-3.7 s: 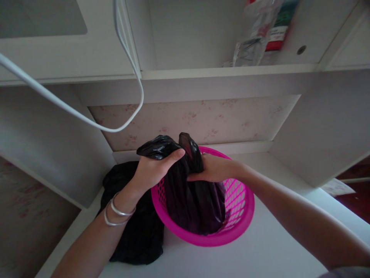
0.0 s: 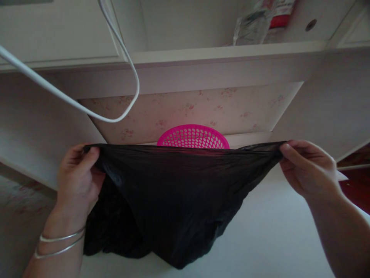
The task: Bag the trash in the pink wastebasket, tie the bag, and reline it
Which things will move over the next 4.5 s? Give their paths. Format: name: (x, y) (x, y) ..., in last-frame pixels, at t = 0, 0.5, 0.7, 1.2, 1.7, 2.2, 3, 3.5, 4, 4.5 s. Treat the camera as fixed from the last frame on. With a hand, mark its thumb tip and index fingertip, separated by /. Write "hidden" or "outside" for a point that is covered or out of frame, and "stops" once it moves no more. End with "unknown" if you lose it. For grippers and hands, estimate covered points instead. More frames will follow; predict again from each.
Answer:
black trash bag: (185, 197) (187, 198) (188, 197) (185, 202) (196, 222) (199, 230) (202, 232) (203, 232) (203, 235) (195, 225)
left hand: (104, 148)/(91, 146) (111, 151)/(108, 148) (94, 143)/(104, 142) (129, 162)/(132, 157) (148, 162)/(149, 171) (201, 191)/(194, 181) (200, 229)/(209, 214) (203, 249)/(209, 245) (198, 251)/(207, 244) (190, 222)/(190, 217)
right hand: (275, 146)/(287, 145) (269, 155)/(271, 149) (294, 145)/(293, 145) (256, 169)/(247, 159) (259, 174)/(236, 185) (206, 210)/(206, 225) (201, 208)/(200, 217) (212, 207)/(203, 187) (212, 200)/(205, 200) (199, 249)/(202, 250)

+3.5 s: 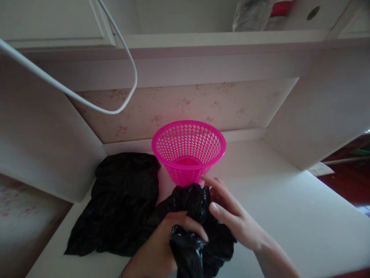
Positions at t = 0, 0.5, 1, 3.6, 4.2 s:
black trash bag: (199, 230) (199, 233) (191, 223) (195, 223) (192, 232)
left hand: (199, 247)/(205, 242) (194, 249)/(203, 241) (186, 220)/(186, 215) (186, 277)/(196, 276) (201, 205)/(209, 204)
right hand: (208, 204)/(200, 184) (209, 197)/(201, 197) (195, 247)/(198, 248) (224, 171)/(222, 176) (226, 214)/(215, 199)

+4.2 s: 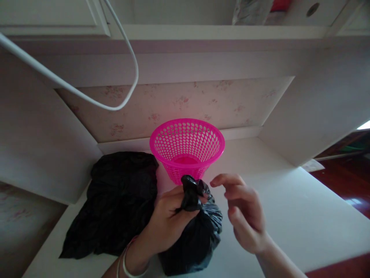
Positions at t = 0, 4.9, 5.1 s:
black trash bag: (194, 232) (256, 170) (256, 170)
black trash bag: (116, 206) (180, 182) (195, 75)
right hand: (229, 212)/(218, 198) (231, 149)/(227, 125) (257, 46)/(272, 37)

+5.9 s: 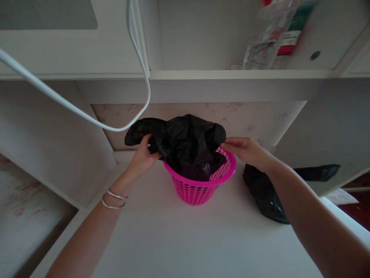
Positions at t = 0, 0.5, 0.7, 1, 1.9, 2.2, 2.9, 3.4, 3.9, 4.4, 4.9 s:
pink plastic wastebasket: (198, 179) (197, 183) (198, 186) (209, 215) (210, 216) (208, 209) (208, 209) (216, 220) (206, 209) (203, 207) (204, 202)
black trash bag: (188, 145) (198, 150) (200, 149) (205, 171) (206, 181) (218, 195) (217, 203) (218, 216) (211, 210) (203, 205) (205, 202)
left hand: (165, 150)/(156, 133) (167, 164)/(173, 149) (166, 167)/(175, 150) (166, 192)/(178, 171) (171, 170)/(154, 138) (164, 169)/(161, 154) (143, 177)/(149, 166) (160, 241)/(179, 234) (176, 252)/(184, 247) (152, 194)/(149, 186) (167, 196)/(166, 192)
right hand: (221, 144)/(217, 144) (225, 146)/(222, 147) (227, 147)/(224, 144) (243, 165)/(242, 158) (233, 187)/(225, 189) (248, 181)/(235, 172) (240, 200)/(229, 198) (249, 187)/(243, 185) (254, 180)/(247, 175) (261, 208)/(261, 197) (251, 206)/(247, 209)

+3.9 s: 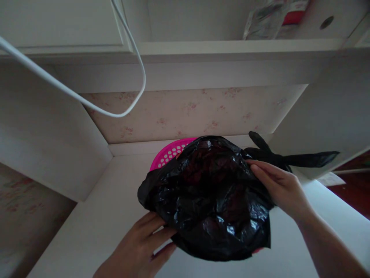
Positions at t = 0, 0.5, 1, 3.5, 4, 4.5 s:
pink plastic wastebasket: (202, 197) (199, 195) (201, 189) (209, 215) (201, 209) (192, 211)
black trash bag: (208, 197) (199, 193) (202, 190) (209, 212) (201, 204) (192, 210)
left hand: (173, 238)/(181, 233) (147, 185)/(144, 177) (163, 186)/(163, 182) outside/(163, 253) (180, 267)/(187, 243) (150, 232)/(152, 253)
right hand: (251, 166)/(245, 162) (257, 193)/(257, 182) (247, 191)/(244, 195) unknown

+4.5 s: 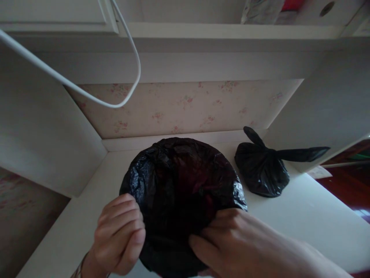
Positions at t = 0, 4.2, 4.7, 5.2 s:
left hand: (141, 225)/(143, 245) (169, 272)/(177, 253) (135, 191)/(146, 190) (158, 230)/(162, 246)

